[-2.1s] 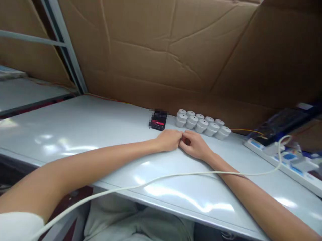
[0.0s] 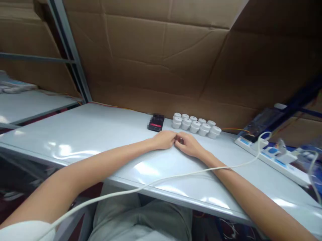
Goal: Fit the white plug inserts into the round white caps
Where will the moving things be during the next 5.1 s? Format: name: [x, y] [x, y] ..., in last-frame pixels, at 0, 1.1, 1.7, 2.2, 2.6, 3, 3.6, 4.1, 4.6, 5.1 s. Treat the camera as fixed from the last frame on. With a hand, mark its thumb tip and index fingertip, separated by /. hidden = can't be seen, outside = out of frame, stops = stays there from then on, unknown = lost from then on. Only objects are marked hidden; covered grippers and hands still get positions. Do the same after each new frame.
round white cap: [177, 120] [179, 122] [177, 140] [180, 133] [175, 134] [178, 131] [178, 139] stops
white plug insert: [176, 125] hidden [173, 145] [174, 132] [168, 131] [166, 129] [168, 139] [169, 138] [170, 132] [168, 118]
left hand: [173, 139]/[175, 140] [177, 130]/[180, 125] [178, 151]/[185, 133] [180, 136]/[179, 130] [170, 122]/[168, 132] [168, 123]/[168, 130] [175, 147]/[175, 139] [173, 143]/[173, 139] [168, 136]/[171, 130] [167, 119]/[168, 115]
right hand: [176, 142]/[178, 144] [177, 140]/[179, 142] [175, 133]/[174, 135] [180, 125]/[176, 135] [174, 139]/[175, 134] [181, 139]/[173, 140] [176, 141]/[173, 136] [178, 135]/[175, 140] [173, 143]/[174, 142] [172, 143]/[175, 143]

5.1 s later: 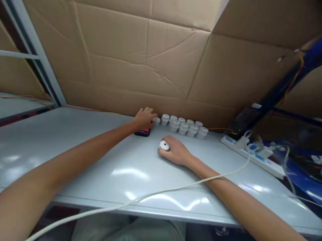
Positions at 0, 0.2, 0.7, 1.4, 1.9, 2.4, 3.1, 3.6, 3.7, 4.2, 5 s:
round white cap: [165, 145] [166, 145] [172, 147] [175, 153] [175, 153] hidden hidden hidden hidden hidden hidden
round white cap: [166, 117] [166, 117] [168, 120] [170, 131] [170, 137] [170, 139] [167, 139] [171, 140] stops
white plug insert: [165, 123] [165, 123] [167, 125] [163, 136] [163, 141] [163, 139] [162, 142] [163, 144] [163, 145] [161, 139] [159, 122]
left hand: [155, 122]/[156, 118] [154, 119]/[156, 116] [164, 123]/[167, 118] [170, 141]/[170, 126] [171, 145]/[167, 133] [175, 139]/[166, 134] [164, 147]/[162, 137] [166, 147]/[165, 141] [166, 147]/[164, 143] [162, 149]/[162, 139] [158, 126]/[161, 124]
right hand: [160, 149]/[164, 148] [161, 149]/[165, 148] [164, 139]/[167, 132] [166, 132]/[169, 129] [167, 134]/[169, 137] [174, 133]/[166, 135] [166, 145]/[164, 139] [166, 144]/[167, 141] stops

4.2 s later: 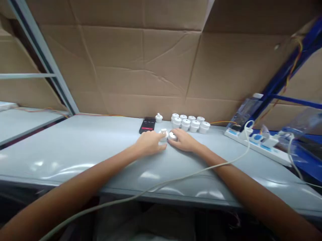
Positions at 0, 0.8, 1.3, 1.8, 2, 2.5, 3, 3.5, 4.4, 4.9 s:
round white cap: [172, 136] [174, 135] [180, 140] [179, 144] [179, 144] [179, 144] hidden hidden hidden hidden
white plug insert: [164, 135] [161, 121] stops
round white cap: [177, 120] [177, 120] [178, 120] [165, 134] [169, 131] [169, 128] [171, 135] [174, 134] stops
white plug insert: [176, 126] [176, 126] [178, 126] [161, 134] [163, 135] [163, 127] [159, 123] [167, 137] [168, 125] [168, 118]
left hand: [165, 145]/[165, 136] [161, 124]/[164, 122] [179, 126]/[177, 118] [165, 140]/[168, 129] [171, 138]/[173, 125] [167, 122]/[162, 125] [158, 124]/[159, 118] [166, 142]/[165, 138] [165, 139]/[167, 125] [172, 130]/[170, 127]
right hand: [169, 140]/[170, 138] [170, 140]/[171, 137] [175, 146]/[173, 141] [171, 143]/[170, 138] [169, 133]/[167, 128] [169, 126]/[167, 128] [173, 141]/[165, 134] [174, 139]/[172, 132] [174, 138]/[176, 134] [175, 139]/[175, 134]

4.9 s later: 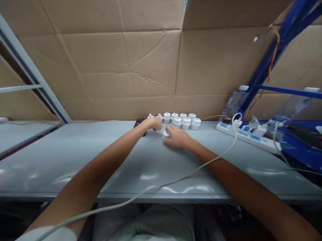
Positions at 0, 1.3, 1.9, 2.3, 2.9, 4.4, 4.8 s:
round white cap: [167, 115] [160, 127] [157, 133] [156, 138] [161, 132] [171, 131] [171, 132]
white plug insert: [167, 120] [160, 133] [151, 138] [151, 142] [147, 133] [167, 119] [167, 117]
left hand: [163, 130]/[161, 127] [154, 132]/[158, 126] [153, 143]/[155, 128] [156, 146]/[155, 132] [147, 135]/[145, 132] [167, 127]/[166, 127] [166, 124]/[166, 122]
right hand: [165, 139]/[166, 133] [167, 140]/[168, 135] [152, 136]/[156, 132] [150, 129]/[153, 139] [164, 137]/[156, 132] [169, 135]/[171, 132] [169, 136]/[170, 132]

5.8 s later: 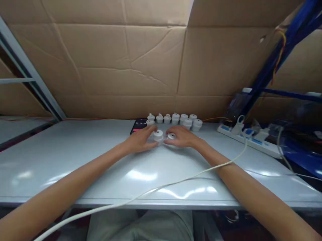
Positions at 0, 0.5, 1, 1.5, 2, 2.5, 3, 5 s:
round white cap: [172, 137] [187, 133] stops
round white cap: [158, 134] [162, 133] [164, 126] [167, 133] [169, 132] [169, 133] [169, 134] hidden
white plug insert: [158, 139] [156, 134] [153, 130] [156, 135] [157, 128] [159, 123] hidden [159, 123]
round white cap: [176, 116] [176, 116] [176, 116] [176, 116] [176, 116] [176, 116] [176, 116] [163, 136]
white plug insert: [175, 122] [175, 122] [175, 122] [175, 122] [175, 122] [175, 122] [175, 122] [157, 139]
left hand: [158, 143]/[158, 133] [158, 134]/[156, 128] [151, 132]/[152, 127] [156, 141]/[155, 138] [155, 138]/[158, 129] [159, 134]/[159, 124] [167, 120]/[171, 116] [162, 148]/[158, 136]
right hand: [165, 142]/[165, 134] [159, 122]/[158, 134] [165, 132]/[161, 125] [165, 138]/[163, 130] [168, 135]/[167, 130] [168, 137]/[167, 132] [168, 139]/[167, 133] [157, 123]/[160, 138]

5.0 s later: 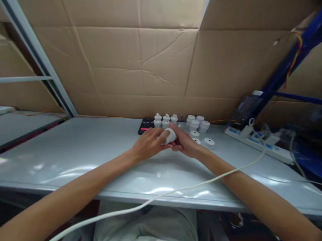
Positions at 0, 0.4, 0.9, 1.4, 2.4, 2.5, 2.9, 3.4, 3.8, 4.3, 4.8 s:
round white cap: [171, 135] [169, 127] [165, 145] [174, 142] hidden hidden hidden hidden hidden hidden hidden
white plug insert: [166, 139] [152, 127] [156, 131] [157, 138] [173, 126] [175, 125] [174, 124] [177, 121] [176, 122] stops
white cap with insert assembled: [194, 125] [194, 125] [194, 125] [194, 125] [194, 125] [194, 125] [194, 125] [194, 125] [196, 124] [167, 130] [160, 139]
left hand: [172, 147]/[168, 135] [151, 119]/[151, 127] [159, 136]/[155, 128] [158, 141]/[156, 137] [161, 132]/[172, 128] [164, 131]/[174, 127] [167, 130]/[174, 123] [177, 123]/[182, 120] [198, 127]/[201, 122] [171, 132]/[172, 131] [162, 147]/[162, 132]
right hand: [168, 123]/[170, 137] [170, 133]/[164, 131] [164, 150]/[160, 144] [172, 147]/[170, 147] [173, 144]/[168, 143] [173, 144]/[168, 143] [173, 144]/[167, 143] [172, 144]/[168, 142] [173, 145]/[169, 141] [171, 150]/[164, 152] [173, 142]/[170, 143]

